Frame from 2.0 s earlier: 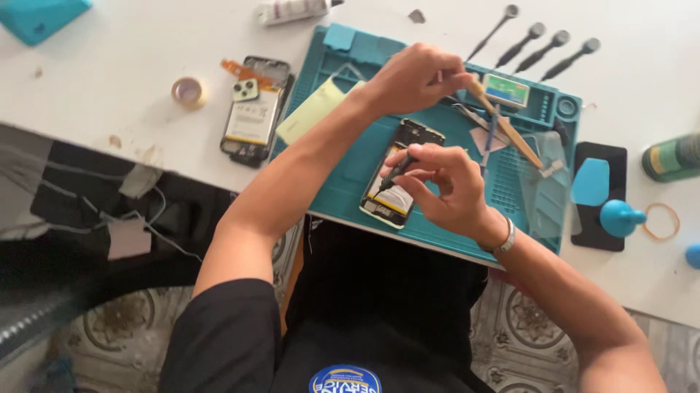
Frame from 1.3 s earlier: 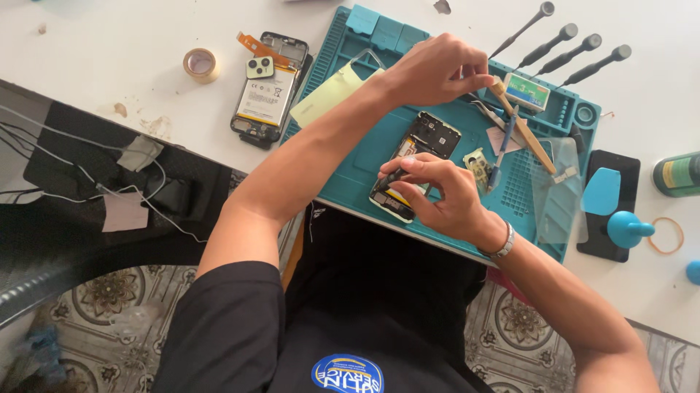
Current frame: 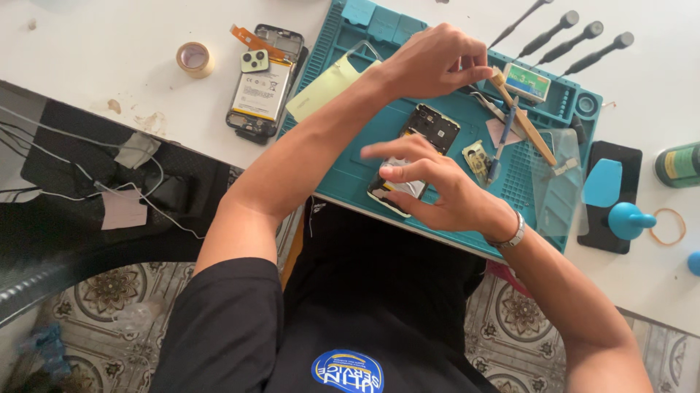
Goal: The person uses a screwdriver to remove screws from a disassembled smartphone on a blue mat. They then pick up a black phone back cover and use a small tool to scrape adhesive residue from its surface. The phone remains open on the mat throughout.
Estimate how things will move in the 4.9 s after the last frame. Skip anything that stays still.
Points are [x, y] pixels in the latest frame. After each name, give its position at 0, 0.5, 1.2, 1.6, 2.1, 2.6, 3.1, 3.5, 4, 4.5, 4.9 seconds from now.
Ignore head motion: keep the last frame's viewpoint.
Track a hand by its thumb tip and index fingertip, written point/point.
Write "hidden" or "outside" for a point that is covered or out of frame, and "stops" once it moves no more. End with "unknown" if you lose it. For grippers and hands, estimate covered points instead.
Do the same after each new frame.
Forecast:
black precision screwdriver: [388, 175] [391, 173] [387, 176] [403, 161] [494, 103] [487, 106] [491, 104] [412, 163] [395, 171] [395, 173] [393, 177]
left hand: [489, 75]/[478, 71] [488, 76]/[478, 72] [487, 61]/[470, 80] [474, 72]/[459, 87] [464, 91]/[456, 88] [463, 94]/[454, 91] stops
right hand: [394, 196]/[387, 172] [388, 196]/[386, 168] [382, 196]/[376, 179] [405, 178]/[411, 152] [487, 106]/[513, 80] [481, 108]/[505, 85] [492, 103]/[522, 83] [418, 162]/[438, 134] [399, 175]/[413, 147] [397, 178]/[411, 151] [395, 185]/[407, 159]

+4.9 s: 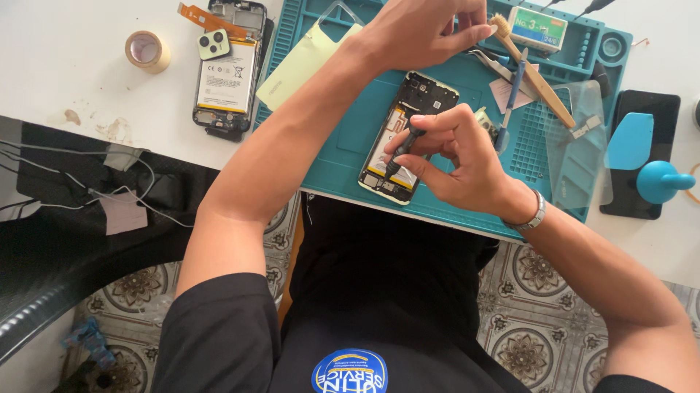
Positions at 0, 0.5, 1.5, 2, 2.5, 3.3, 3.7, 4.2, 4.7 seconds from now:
black precision screwdriver: [401, 152] [396, 151] [400, 147] [397, 158] [395, 160] [394, 163] [391, 184] [374, 189] [372, 184]
left hand: [484, 32]/[471, 26] [449, 65]/[427, 51] [381, 211]/[366, 195] [366, 202]/[354, 199] [371, 201]/[359, 195] [373, 201]/[357, 195] [374, 201]/[356, 196] [374, 199]/[356, 195] [375, 197]/[350, 199]
right hand: [405, 160]/[417, 127] [399, 164]/[413, 127] [401, 159]/[419, 123] [396, 170]/[415, 136] [394, 171]/[410, 138] [394, 172]/[413, 139] [389, 199]/[380, 187] [391, 204]/[369, 202] [388, 211]/[373, 198]

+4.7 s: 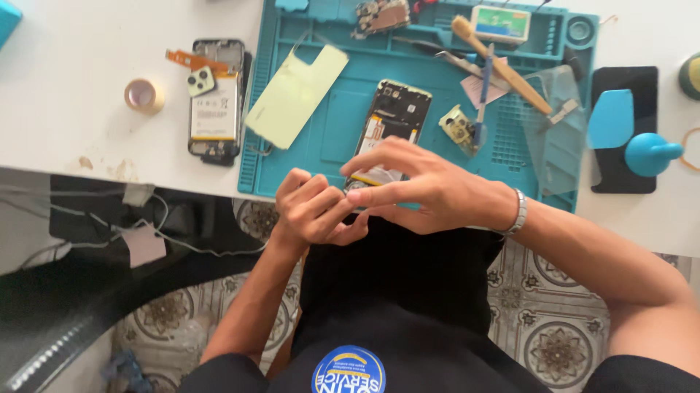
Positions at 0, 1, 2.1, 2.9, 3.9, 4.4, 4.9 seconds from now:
black precision screwdriver: [355, 189] [448, 45] [451, 51] [391, 138] [384, 150] stops
left hand: [365, 201]/[343, 205] [362, 196]/[348, 199] [368, 197]/[349, 197] [374, 180]/[362, 182] [375, 176]/[361, 182] [372, 173]/[363, 177] [372, 174]/[362, 177]
right hand: [375, 212]/[354, 201] [443, 61]/[449, 11] [449, 64]/[449, 17] [397, 149]/[404, 105] [393, 162]/[398, 124] stops

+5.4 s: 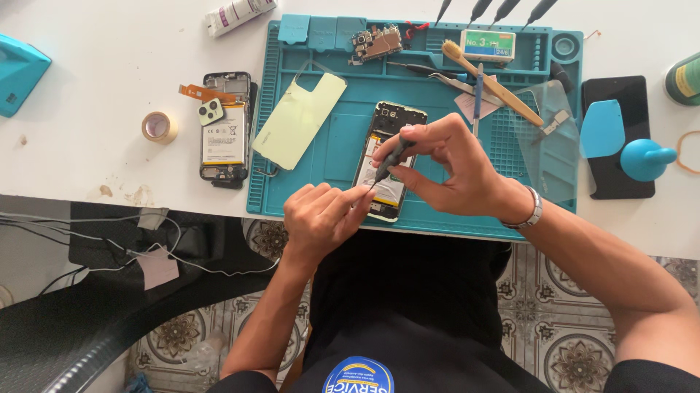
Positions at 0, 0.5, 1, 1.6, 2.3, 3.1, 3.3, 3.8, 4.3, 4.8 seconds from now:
black precision screwdriver: [389, 160] [389, 161] [388, 163] [388, 164] [384, 183] [375, 201] [371, 206] [378, 207] [372, 206] [363, 205]
left hand: [371, 191]/[363, 190] [369, 191]/[363, 190] [370, 192]/[364, 190] [372, 191]/[362, 191] [358, 197]/[355, 201] [358, 198]/[355, 203] [359, 198]/[353, 203] stops
right hand: [396, 173]/[404, 136] [395, 173]/[401, 137] [395, 176]/[402, 140] [394, 176]/[401, 142] [389, 200]/[383, 167] [389, 222]/[366, 208] [393, 227]/[371, 214] [394, 228]/[378, 219] [394, 223]/[369, 212] [388, 223]/[367, 213]

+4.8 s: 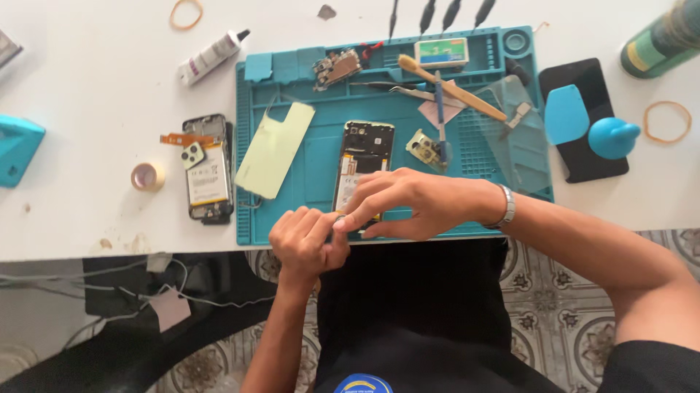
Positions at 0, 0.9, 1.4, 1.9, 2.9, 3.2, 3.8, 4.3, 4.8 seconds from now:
black precision screwdriver: [343, 224] [418, 131] [428, 124] [430, 128] [377, 154] [376, 156] [376, 155] [380, 142] [374, 155]
left hand: [338, 214]/[333, 223] [329, 210]/[328, 225] [328, 210]/[327, 224] [326, 210]/[327, 224] [379, 205]/[369, 195] [375, 202]/[367, 197] [367, 198]/[362, 197] [311, 175]/[305, 179] [378, 202]/[359, 185]
right hand: [372, 237]/[347, 232] [425, 153]/[399, 130] [438, 147]/[415, 124] [440, 150]/[417, 127] [382, 160]/[376, 118] [382, 163]/[375, 120] [382, 161]/[378, 117] [385, 148]/[386, 105] [382, 159]/[380, 116]

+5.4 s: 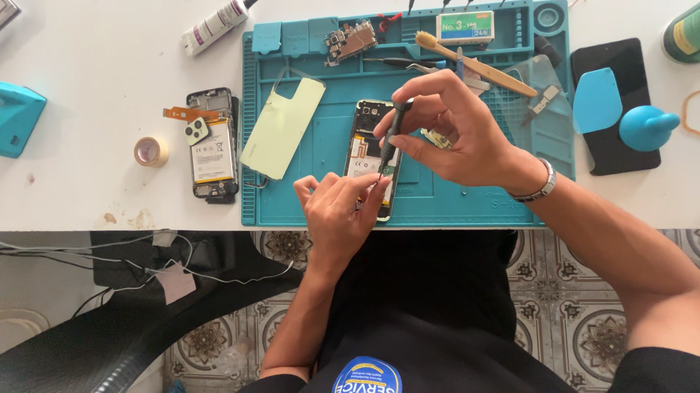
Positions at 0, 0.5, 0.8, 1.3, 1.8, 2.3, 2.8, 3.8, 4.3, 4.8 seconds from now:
black precision screwdriver: [392, 138] [390, 139] [392, 140] [389, 142] [388, 145] [377, 183] [377, 200] [382, 206] [380, 208] [370, 205]
left hand: [388, 180]/[378, 179] [387, 179]/[377, 178] [387, 178]/[378, 177] [386, 178]/[377, 178] [389, 184]/[369, 168] [340, 218]/[342, 211] [346, 216]/[350, 210] [324, 172]/[324, 165] [324, 155]/[317, 155] [332, 160]/[331, 169]
right hand: [399, 142]/[401, 99] [399, 146]/[400, 105] [400, 145]/[402, 105] [396, 151]/[397, 111] [394, 157]/[396, 114] [386, 199]/[378, 168] [385, 217]/[371, 194] [397, 226]/[386, 213] [393, 234]/[385, 212] [386, 236]/[372, 206]

